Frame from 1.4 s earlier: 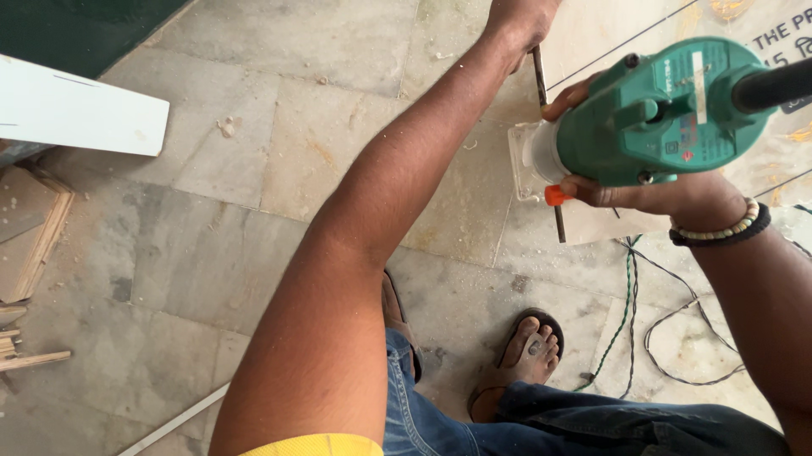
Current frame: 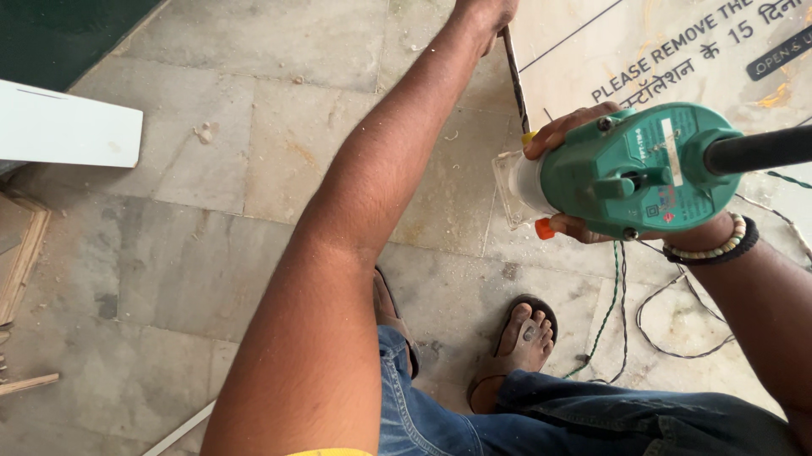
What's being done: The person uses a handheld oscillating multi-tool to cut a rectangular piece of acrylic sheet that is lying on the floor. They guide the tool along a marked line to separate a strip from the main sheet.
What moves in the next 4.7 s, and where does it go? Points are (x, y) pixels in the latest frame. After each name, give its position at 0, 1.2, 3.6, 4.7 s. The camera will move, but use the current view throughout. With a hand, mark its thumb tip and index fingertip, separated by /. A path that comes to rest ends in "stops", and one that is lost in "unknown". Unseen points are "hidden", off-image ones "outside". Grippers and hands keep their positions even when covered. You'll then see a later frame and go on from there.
green corded trimmer tool: (624, 174) (637, 226) hidden (552, 219)
marble-patterned acrylic panel with printed film: (679, 63) (702, 91) hidden (538, 134)
left hand: outside outside (477, 132)/(472, 134) (534, 111)/(528, 119)
right hand: (556, 231)/(555, 145) (569, 274)/(577, 187) unknown

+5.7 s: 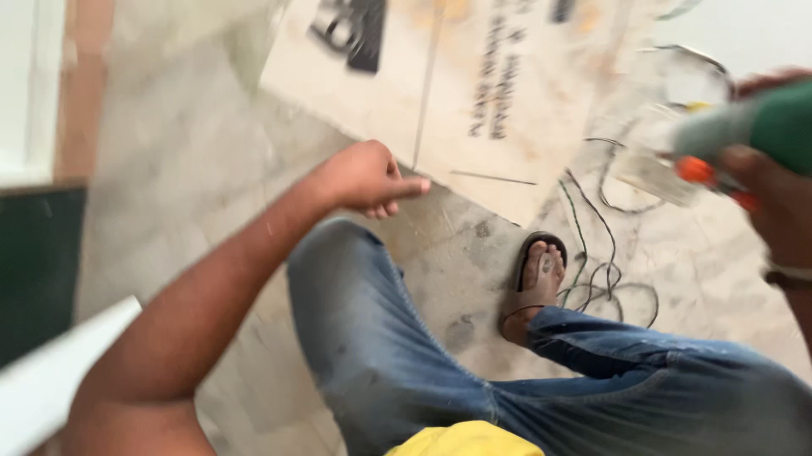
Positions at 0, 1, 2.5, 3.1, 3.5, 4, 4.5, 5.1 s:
green corded trimmer tool: (755, 137) (657, 151) (576, 145) (575, 140) (577, 142) (579, 144) (591, 138) (592, 140)
marble-patterned acrylic panel with printed film: (463, 82) (420, 30) (565, 101) (575, 94) (579, 93) (580, 94) (565, 88) (560, 94)
left hand: (432, 179)/(405, 184) (488, 149)/(510, 37) (537, 128)/(521, 94) (554, 122)/(532, 100) (556, 121)/(533, 98) (560, 123)/(539, 96) (536, 121)/(515, 96) (531, 130)/(515, 95)
right hand: (692, 162)/(720, 109) (596, 141)/(656, 134) (582, 152)/(592, 138) (586, 159)/(589, 145) (594, 158)/(593, 144) (596, 156)/(591, 144) (613, 152)/(603, 140) (621, 152)/(605, 142)

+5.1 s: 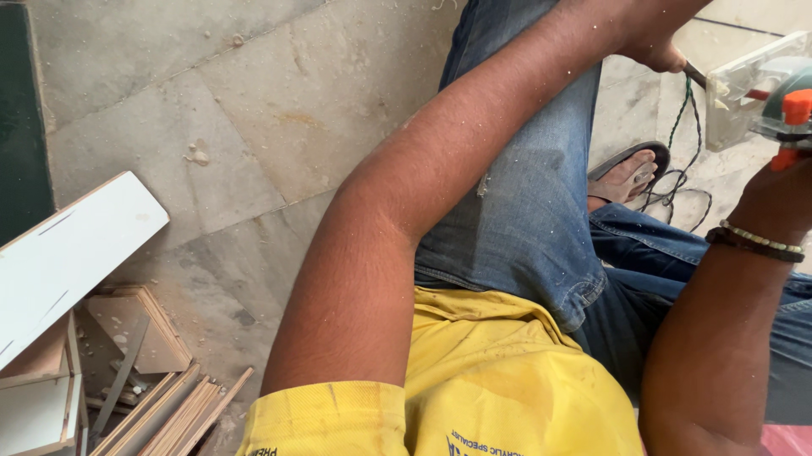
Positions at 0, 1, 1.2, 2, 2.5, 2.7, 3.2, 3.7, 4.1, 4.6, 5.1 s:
green corded trimmer tool: (774, 98) (795, 143) (779, 144) (788, 114) (784, 100) (781, 97) (777, 88) (795, 67) (806, 52) outside (780, 28)
marble-patterned acrylic panel with printed film: (742, 23) hidden hidden outside outside outside outside outside outside outside outside
right hand: (811, 122)/(788, 102) (741, 117)/(807, 118) (712, 109)/(782, 113) (724, 85)/(799, 71) (724, 76)/(793, 66) (723, 74)/(785, 66) (711, 65)/(775, 76) (738, 42)/(795, 58) (738, 29)/outside (771, 23)/outside (800, 11)/(805, 15)

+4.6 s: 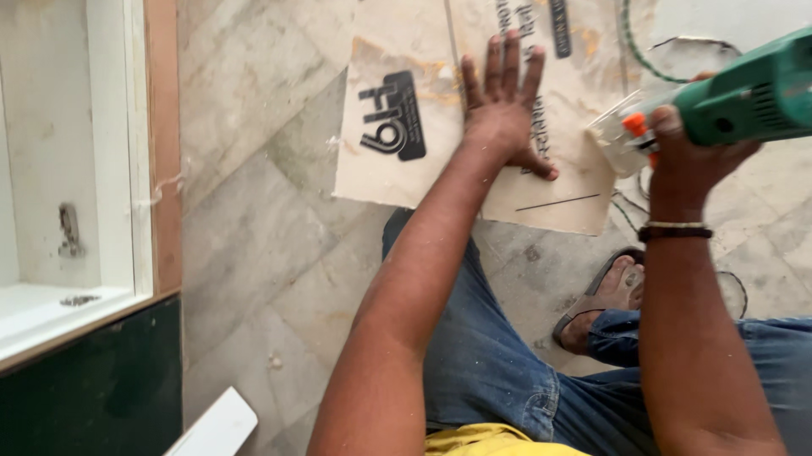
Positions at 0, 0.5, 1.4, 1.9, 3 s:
green corded trimmer tool: (723, 104) (679, 108) (664, 88) (672, 86) (730, 126)
marble-patterned acrylic panel with printed film: (463, 76) (463, 103) (463, 106) (465, 101) (464, 81)
left hand: (549, 180)/(531, 43) (548, 177)/(536, 41) (544, 171)/(543, 36) (542, 178)/(543, 42) (544, 169)/(541, 27)
right hand: (663, 115)/(746, 95) (683, 93)/(693, 89) (690, 73)/(673, 79) (703, 69)/(686, 75) (660, 125)/(738, 114)

